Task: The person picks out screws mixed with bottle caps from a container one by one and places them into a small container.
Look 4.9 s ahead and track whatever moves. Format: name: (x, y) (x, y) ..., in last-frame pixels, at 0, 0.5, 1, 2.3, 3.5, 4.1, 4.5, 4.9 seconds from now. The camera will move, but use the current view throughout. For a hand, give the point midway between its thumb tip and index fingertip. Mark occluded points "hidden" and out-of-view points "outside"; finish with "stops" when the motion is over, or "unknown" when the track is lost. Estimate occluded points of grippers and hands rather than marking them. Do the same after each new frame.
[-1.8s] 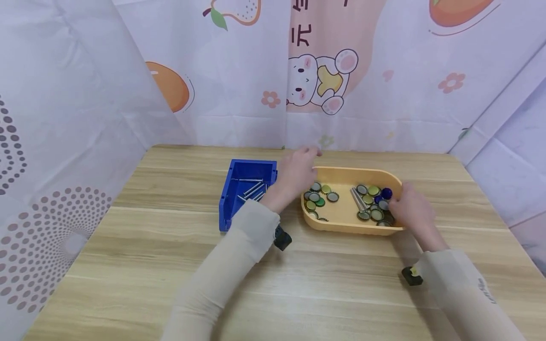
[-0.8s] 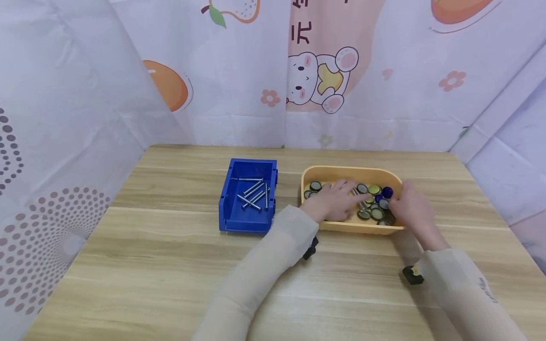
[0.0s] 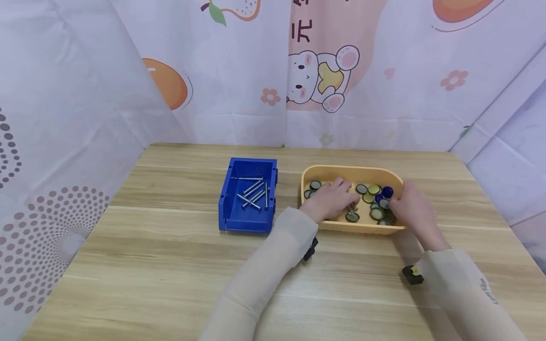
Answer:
long silver screw: (352, 204) (348, 207) (345, 201) (343, 181) (343, 183) (330, 171) (312, 160) (280, 157)
long silver screw: (350, 207) (345, 209) (343, 205) (338, 201) stops
left hand: (359, 207) (354, 205) (350, 203) (351, 182) (350, 189) (339, 177) (320, 165) (289, 162)

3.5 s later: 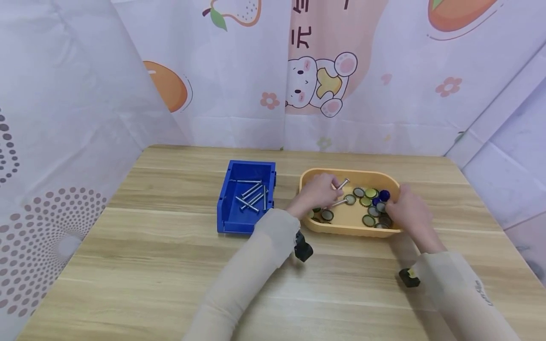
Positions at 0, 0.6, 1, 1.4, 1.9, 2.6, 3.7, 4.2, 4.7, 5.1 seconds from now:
long silver screw: (340, 187) (328, 175) (310, 164) (279, 161) (257, 174) (256, 190) (253, 194) stops
left hand: (348, 193) (337, 181) (318, 169) (288, 166) (263, 177) (267, 174) (314, 179) (339, 191) (347, 208) (341, 208)

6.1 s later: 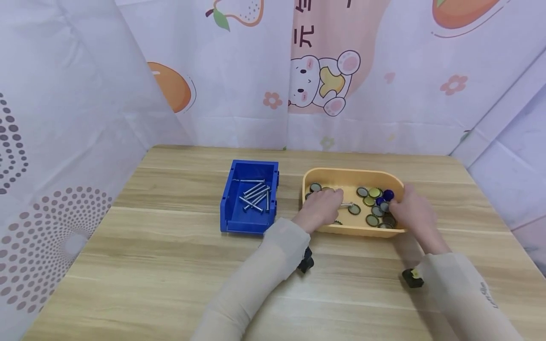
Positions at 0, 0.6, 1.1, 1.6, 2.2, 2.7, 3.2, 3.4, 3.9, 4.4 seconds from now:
long silver screw: (342, 207) (341, 192) (340, 192) (343, 193) (342, 188) (341, 180) (325, 166) (313, 160) (276, 157) (257, 168)
left hand: (342, 207) (342, 198) (341, 198) (348, 196) (348, 191) (347, 184) (330, 170) (318, 164) (279, 163) (258, 176)

